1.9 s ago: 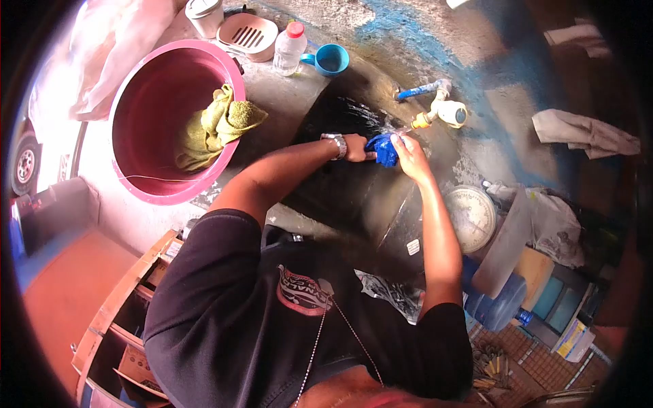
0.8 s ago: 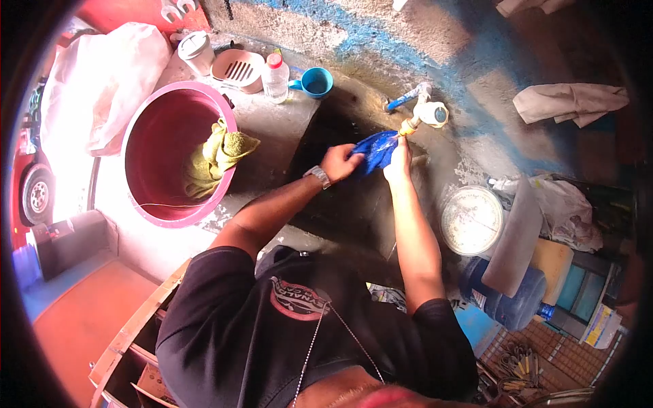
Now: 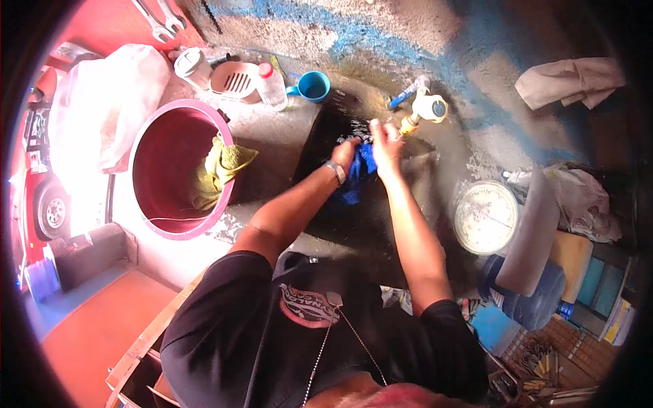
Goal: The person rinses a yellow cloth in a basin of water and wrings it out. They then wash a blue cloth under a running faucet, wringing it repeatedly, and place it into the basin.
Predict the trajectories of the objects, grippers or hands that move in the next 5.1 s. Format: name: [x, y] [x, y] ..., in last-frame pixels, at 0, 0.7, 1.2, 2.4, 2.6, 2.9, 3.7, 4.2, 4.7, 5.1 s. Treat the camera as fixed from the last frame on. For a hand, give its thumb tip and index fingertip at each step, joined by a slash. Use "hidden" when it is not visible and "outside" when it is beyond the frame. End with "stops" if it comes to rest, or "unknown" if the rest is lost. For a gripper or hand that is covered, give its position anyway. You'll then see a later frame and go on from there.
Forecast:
blue cloth: [360, 166] [385, 155] [371, 148] [379, 144] [374, 137] [379, 154] [366, 169] [369, 184] [362, 177] [372, 161]
small white packet: [440, 254] [440, 254] [440, 254] [440, 254] [440, 254] [440, 254] [440, 277] hidden hidden hidden
left hand: [359, 137]/[364, 143] [376, 160]/[393, 157] [341, 150]/[351, 154] [378, 125]/[379, 132] [383, 131]/[374, 130] [377, 129]/[376, 134] [379, 153]/[374, 141] [378, 175]/[380, 164] [376, 148]/[377, 151] [374, 144]/[382, 146]
right hand: [372, 122]/[376, 135] [399, 160]/[392, 144] [375, 155]/[379, 138] [388, 138]/[390, 128] [376, 153]/[385, 131] [400, 198]/[422, 182] [439, 276]/[446, 281] [388, 258]/[386, 256] [379, 246]/[376, 245] [428, 297]/[432, 299]

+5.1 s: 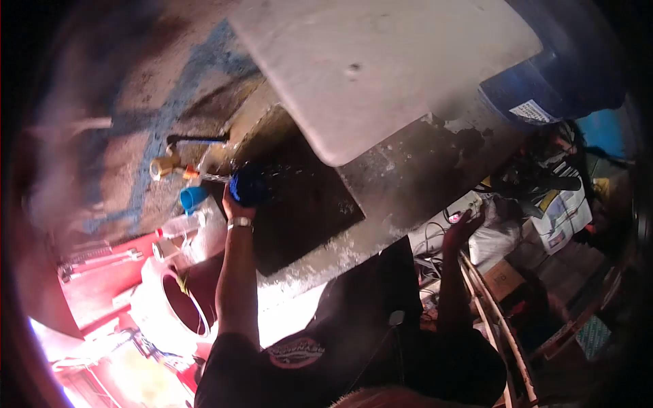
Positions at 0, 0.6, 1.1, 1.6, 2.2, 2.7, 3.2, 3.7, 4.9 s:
blue cloth: [248, 186] [248, 194] [228, 207] [230, 203] [240, 175] [231, 182] [221, 180] [223, 191] [227, 173]
left hand: [229, 182]/[240, 171] [227, 194]/[241, 183] [219, 203]/[219, 208] [214, 204]/[216, 207] [233, 177]/[237, 178] [242, 188]/[237, 172] [222, 187]/[216, 175] [220, 188]/[223, 179] [224, 166]/[233, 167]
right hand: [462, 206]/[476, 198] [302, 230]/[312, 198] [232, 180]/[237, 180] [214, 176]/[232, 185] [226, 173]/[232, 166] [205, 171]/[207, 166] [260, 185]/[245, 143] [227, 193]/[213, 181] [228, 178]/[210, 168]

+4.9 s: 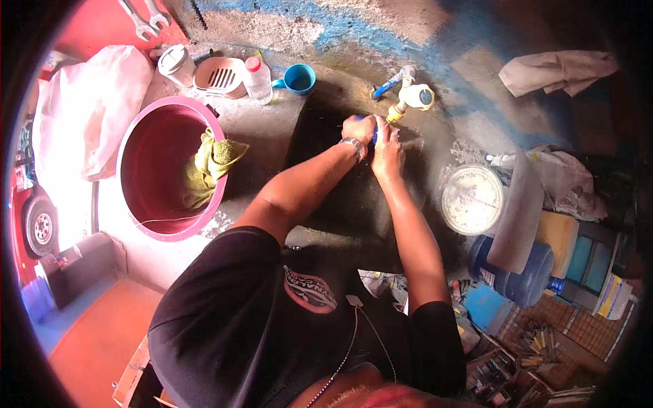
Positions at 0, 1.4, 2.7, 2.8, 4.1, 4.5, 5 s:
blue cloth: [372, 131] [342, 177] hidden hidden [144, 302] [147, 257] [122, 257]
pink plastic basin: [172, 168] [172, 168] [172, 168] [172, 168] [172, 168] [165, 174] [157, 175]
yellow cloth: [211, 166] [211, 166] [211, 166] [211, 166] [193, 180] [216, 161] [211, 169]
left hand: [371, 119]/[365, 123] [326, 160]/[323, 160] [446, 213]/[451, 202] [440, 206]/[446, 196] [132, 282]/[128, 273] [126, 228]/[128, 210] [108, 235]/[111, 219]
right hand: [378, 140]/[381, 118] [409, 104]/[425, 81] [406, 215]/[411, 200] [402, 220]/[407, 204] [155, 220]/[156, 212] [194, 116]/[197, 117] [194, 110]/[208, 102]

